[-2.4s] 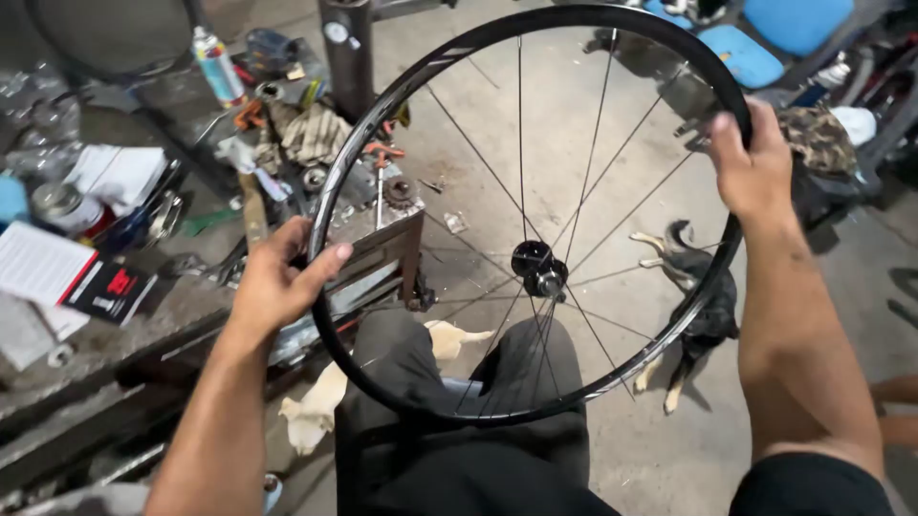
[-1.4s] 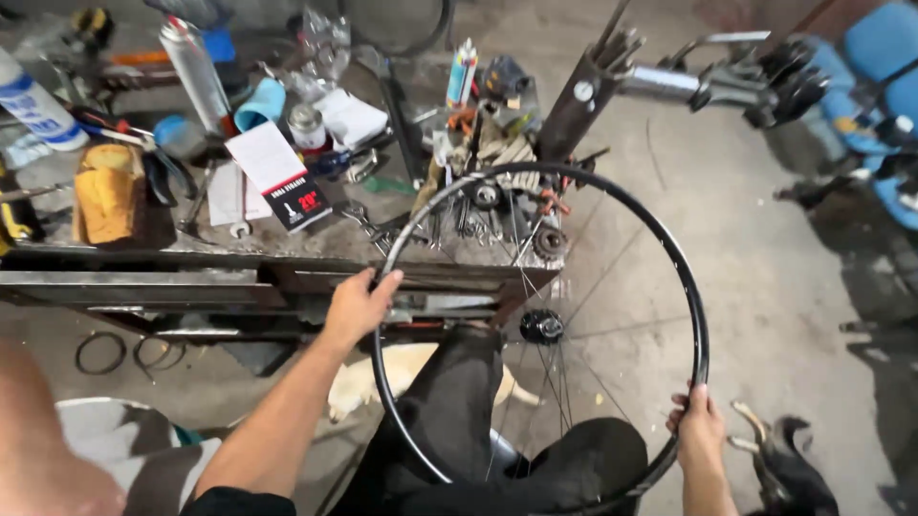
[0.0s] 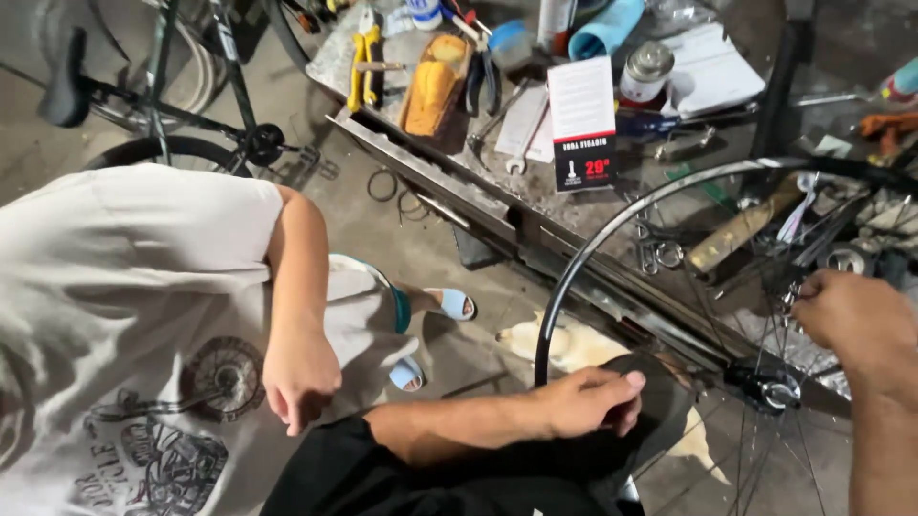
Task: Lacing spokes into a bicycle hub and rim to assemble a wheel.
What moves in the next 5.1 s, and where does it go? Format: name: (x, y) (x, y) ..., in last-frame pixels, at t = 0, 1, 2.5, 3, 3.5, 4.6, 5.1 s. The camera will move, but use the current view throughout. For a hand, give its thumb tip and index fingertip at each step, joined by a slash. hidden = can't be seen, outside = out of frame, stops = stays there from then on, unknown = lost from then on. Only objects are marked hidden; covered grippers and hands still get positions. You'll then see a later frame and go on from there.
bunch of loose black spokes: hidden (735, 449) (688, 384) (695, 383) (702, 406) (686, 368) (669, 354)
left hand: (643, 374)/(627, 424) (745, 465)/(750, 455) (724, 405)/(735, 402) (729, 396)/(720, 423) (722, 420)/(730, 430) (697, 406)/(707, 404) (678, 386)/(684, 389)
right hand: (806, 308)/(802, 297) outside unknown

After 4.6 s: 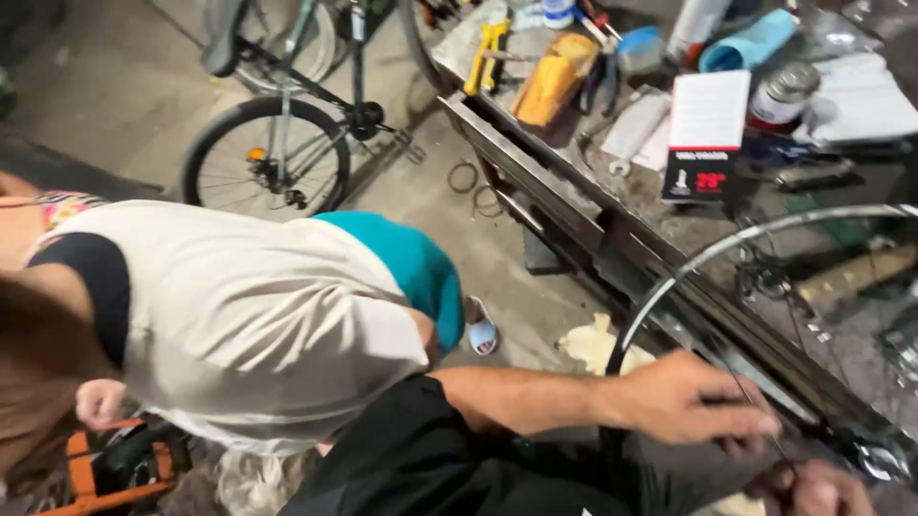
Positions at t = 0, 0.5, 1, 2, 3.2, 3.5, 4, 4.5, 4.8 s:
bunch of loose black spokes: (756, 409) (743, 382) (723, 333) (683, 235) (679, 236) (656, 255) (717, 300) (787, 335) (684, 289)
left hand: (769, 431)/(779, 436) (752, 404)/(756, 412) (370, 78)/(405, 101) (696, 229)/(703, 216) (656, 273)/(656, 270) (654, 280)/(656, 275) (759, 315)/(760, 320) (821, 337)/(810, 358) (707, 285)/(701, 302)
right hand: (767, 492)/(763, 467) (799, 451)/(803, 446) (841, 457)/(824, 434) outside outside outside outside (855, 416)/(859, 411) (912, 387)/outside

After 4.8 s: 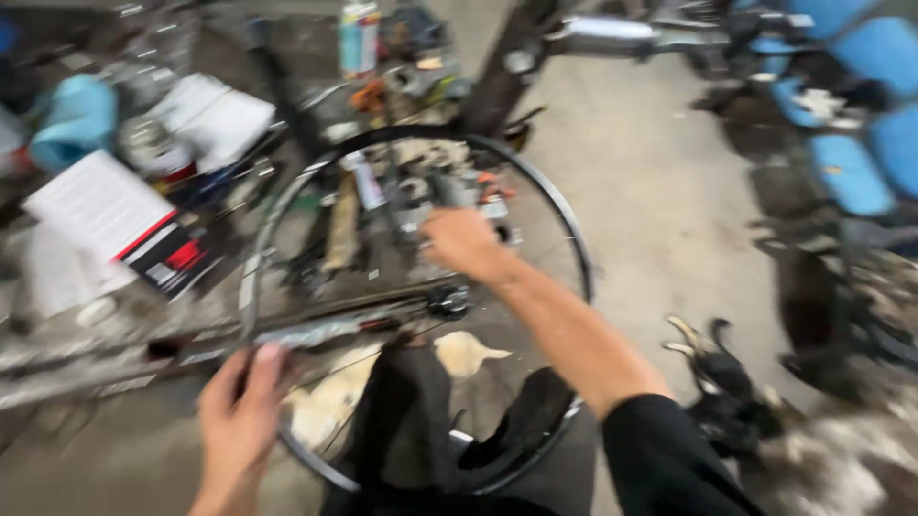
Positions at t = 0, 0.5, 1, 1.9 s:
bunch of loose black spokes: (265, 365) (276, 361) (276, 361) (321, 355)
left hand: (274, 346)/(289, 356) (287, 363)/(305, 365) (298, 365)/(309, 367) (364, 345)/(359, 332)
right hand: (428, 254)/(432, 242) (432, 243)/(438, 251) (429, 241)/(430, 246) (469, 318)/(465, 310)

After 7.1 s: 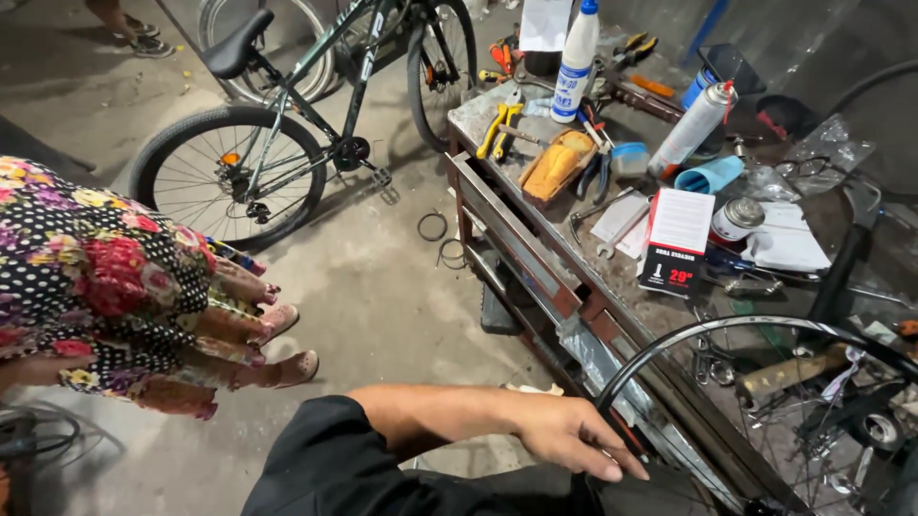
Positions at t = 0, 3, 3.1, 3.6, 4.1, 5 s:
bunch of loose black spokes: (631, 459) (602, 476) (602, 476) (601, 468) (606, 482) (649, 509)
left hand: (611, 477)/(641, 473) (592, 506)/(624, 499) (592, 505)/(624, 498) (592, 491)/(617, 484) (600, 502)/(622, 502) (582, 487)/(599, 492)

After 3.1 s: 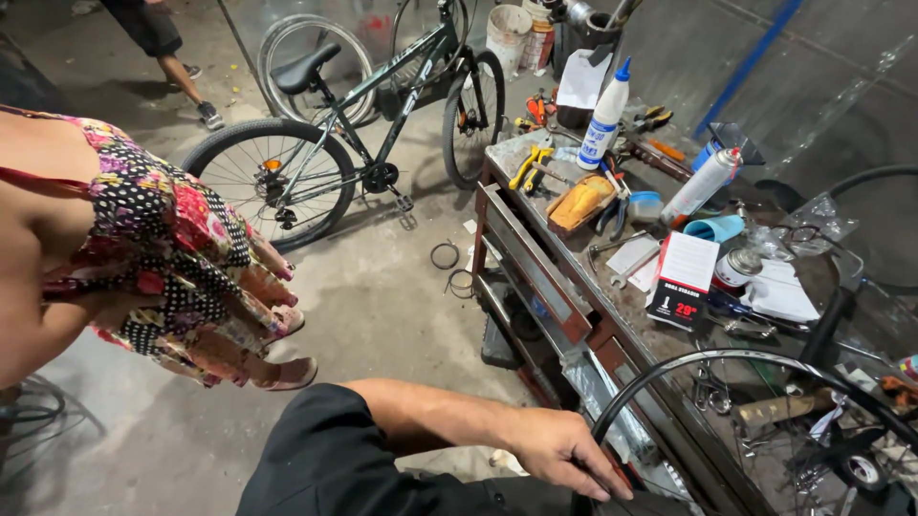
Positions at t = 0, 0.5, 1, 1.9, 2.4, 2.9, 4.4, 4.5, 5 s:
bunch of loose black spokes: (610, 473) (607, 470) (613, 479) (649, 515) outside outside (653, 428) (648, 425) (639, 422)
small silver spoke nipple: hidden hidden hidden hidden hidden outside (740, 440) (735, 436) (725, 433)
left hand: (599, 498)/(628, 495) (598, 489)/(620, 488) (607, 494)/(625, 501) (586, 490)/(601, 498) (569, 498)/(584, 505) (595, 506)/(620, 511) (613, 424)/(616, 434) (609, 423)/(614, 432) (604, 420)/(608, 432)

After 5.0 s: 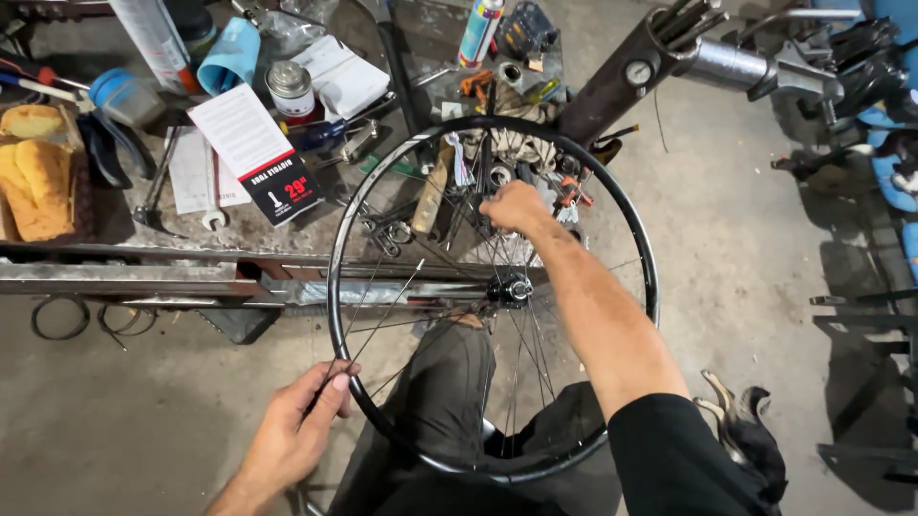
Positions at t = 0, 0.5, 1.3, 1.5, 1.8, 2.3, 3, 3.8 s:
bunch of loose black spokes: (366, 337) (368, 337) (372, 343) (369, 343) (370, 341) (385, 333) (409, 320) (365, 318)
right hand: (480, 208)/(491, 219) (501, 196)/(503, 206) (482, 224)/(485, 226) (482, 215)/(493, 225) (493, 219)/(502, 230) (513, 223)/(516, 231) (428, 370)/(432, 371) (502, 213)/(505, 205)

